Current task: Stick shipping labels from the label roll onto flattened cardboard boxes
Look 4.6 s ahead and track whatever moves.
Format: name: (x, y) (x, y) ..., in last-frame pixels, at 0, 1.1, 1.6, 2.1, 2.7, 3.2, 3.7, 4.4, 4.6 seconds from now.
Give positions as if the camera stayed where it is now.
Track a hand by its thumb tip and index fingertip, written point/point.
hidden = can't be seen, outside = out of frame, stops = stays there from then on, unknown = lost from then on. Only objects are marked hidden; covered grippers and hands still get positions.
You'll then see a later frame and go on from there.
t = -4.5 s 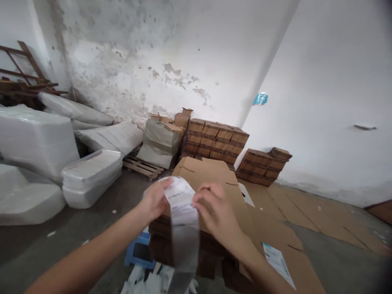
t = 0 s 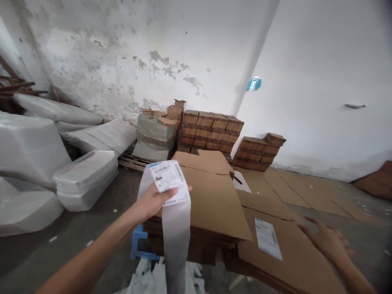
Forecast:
white shipping label strip: (173, 200) (165, 215) (186, 213) (170, 223) (158, 201) (166, 215) (179, 206) (173, 219) (170, 222)
flattened cardboard box: (205, 194) (208, 194) (290, 251) (290, 251) (290, 251) (290, 251) hidden hidden hidden
flattened cardboard box: hidden hidden (207, 204) (207, 204) (207, 204) (210, 198) (297, 256) stops
white shipping label: (170, 183) (203, 193) (281, 251) (281, 251) (281, 251) (281, 251) hidden hidden hidden
white shipping label: hidden hidden (206, 222) (169, 237) hidden (215, 203) (296, 263) stops
white shipping label: hidden hidden hidden hidden hidden hidden (184, 190) (169, 213) (169, 216)
left hand: (181, 188)/(185, 178) (171, 195)/(170, 199) (196, 202)/(200, 194) (165, 191)/(172, 193) (142, 184)/(150, 181) (169, 191)/(169, 191) (188, 198)/(191, 185) (162, 186)/(171, 188) (163, 186)/(173, 190)

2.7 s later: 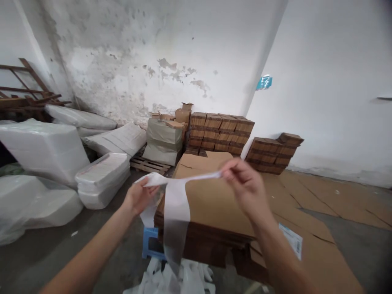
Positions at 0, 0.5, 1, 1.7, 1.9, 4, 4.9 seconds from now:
white shipping label strip: (168, 196) (176, 209) (188, 198) (183, 211) (180, 213) (176, 204) (178, 212)
flattened cardboard box: (209, 196) (218, 192) (294, 231) stops
flattened cardboard box: hidden hidden (213, 185) (213, 185) (213, 185) (213, 185) (218, 197)
white shipping label: (199, 176) (220, 189) (293, 236) stops
white shipping label: hidden hidden (192, 183) (180, 203) (179, 206) (197, 194) (223, 201)
left hand: (154, 180)/(162, 177) (179, 186)/(178, 187) (196, 191)/(199, 180) (172, 182)/(180, 183) (173, 181)/(183, 184) (196, 202)/(201, 206) (180, 192)/(181, 194)
right hand: (214, 170)/(213, 174) (245, 196)/(246, 197) unknown

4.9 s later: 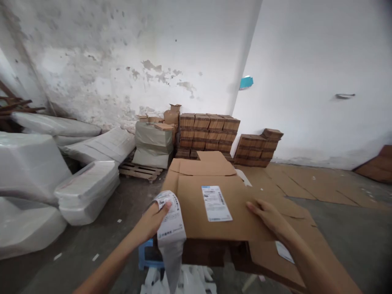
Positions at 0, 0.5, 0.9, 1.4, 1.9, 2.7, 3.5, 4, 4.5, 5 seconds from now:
white shipping label strip: (171, 222) (184, 210) (167, 216) (162, 219) (174, 210) (157, 221) (168, 212) (177, 210) (159, 209) (162, 213)
flattened cardboard box: (211, 200) (280, 234) (280, 234) (280, 234) hidden hidden hidden hidden hidden hidden
flattened cardboard box: hidden hidden hidden hidden (200, 195) (200, 195) (212, 186) (281, 228) stops
white shipping label: (216, 203) (280, 238) (280, 238) (280, 238) hidden hidden hidden hidden hidden hidden
white shipping label: hidden (186, 204) (166, 210) (281, 233) (281, 233) (281, 233) hidden hidden hidden hidden
white shipping label: hidden hidden hidden (158, 200) (172, 197) (193, 192) (211, 187) (281, 233) stops
white shipping label: hidden hidden hidden hidden hidden hidden (165, 199) (178, 197) (179, 197) (204, 199)
left hand: (172, 201)/(173, 202) (192, 206)/(195, 197) (159, 194)/(166, 194) (163, 201)/(164, 201) (178, 196)/(180, 187) (146, 195)/(151, 195) (168, 187)/(171, 188) (186, 201)/(190, 194) (143, 195)/(150, 189) (165, 201)/(167, 202)
right hand: (251, 203)/(252, 208) (252, 199)/(252, 187) (184, 210)/(179, 210) (214, 196)/(221, 183) unknown

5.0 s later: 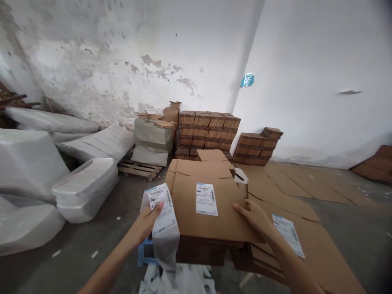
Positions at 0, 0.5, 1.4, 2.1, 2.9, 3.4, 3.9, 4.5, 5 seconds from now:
white shipping label strip: (163, 216) (173, 215) (156, 222) (168, 224) (150, 213) (157, 224) (165, 217) (151, 218) (156, 222)
flattened cardboard box: (208, 198) (291, 237) (291, 237) hidden hidden hidden hidden hidden hidden
flattened cardboard box: hidden hidden hidden (197, 202) (197, 202) (219, 213) (254, 229) stops
flattened cardboard box: hidden hidden hidden hidden hidden hidden (194, 208) (194, 208) (208, 201)
white shipping label: (206, 199) (292, 238) (292, 238) hidden hidden hidden hidden hidden hidden
white shipping label: (162, 206) (174, 201) (197, 202) (291, 250) (291, 250) hidden hidden hidden hidden
white shipping label: hidden hidden (152, 212) (163, 212) (201, 187) (230, 207) (270, 235) stops
white shipping label: hidden hidden hidden hidden hidden (157, 211) (174, 206) (206, 190) (206, 203)
left hand: (167, 203)/(168, 203) (179, 205)/(183, 201) (154, 202)/(157, 203) (174, 208)/(176, 202) (133, 203)/(140, 200) (159, 207)/(164, 210) (173, 211)/(183, 205) (134, 200)/(141, 199) unknown
right hand: (235, 202)/(237, 201) (276, 205)/(276, 197) (201, 194)/(202, 185) (294, 214)/(293, 208) (204, 179)/(204, 180) unknown

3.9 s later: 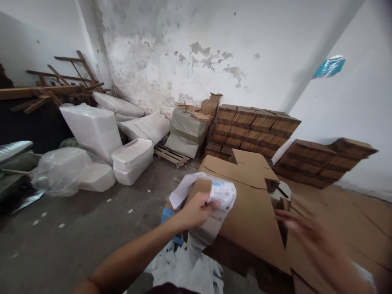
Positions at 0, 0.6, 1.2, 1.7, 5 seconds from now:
white shipping label strip: (211, 206) (190, 201) (199, 207) (211, 215) (206, 205)
flattened cardboard box: (242, 208) (242, 208) (250, 206) (343, 260) hidden
white shipping label: (222, 198) (259, 194) (246, 207) hidden hidden
left hand: (221, 203)/(231, 201) (178, 180)/(183, 181) unknown
right hand: (265, 213)/(269, 197) (256, 187)/(256, 185) (304, 225)/(308, 224) (272, 225)/(274, 207) unknown

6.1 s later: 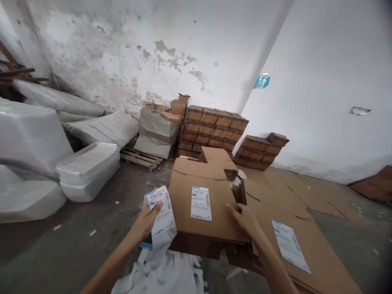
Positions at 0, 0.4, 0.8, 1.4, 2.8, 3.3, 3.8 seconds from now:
white shipping label strip: (161, 216) (173, 216) (179, 216) hidden (154, 217) (167, 225) (154, 232)
flattened cardboard box: (205, 200) (224, 191) (300, 245) (300, 245) hidden hidden hidden
white shipping label: (201, 203) (223, 197) (301, 250) (301, 250) hidden hidden hidden
white shipping label: (160, 207) (175, 205) (180, 206) (189, 206) (305, 250) stops
white shipping label: hidden hidden hidden hidden (151, 201) (165, 215) (194, 206)
left hand: (164, 202)/(165, 205) (174, 194)/(175, 192) (187, 202)/(187, 194) unknown
right hand: (226, 205)/(231, 205) (268, 210)/(271, 201) (319, 234)/(324, 234) (210, 199)/(207, 202) unknown

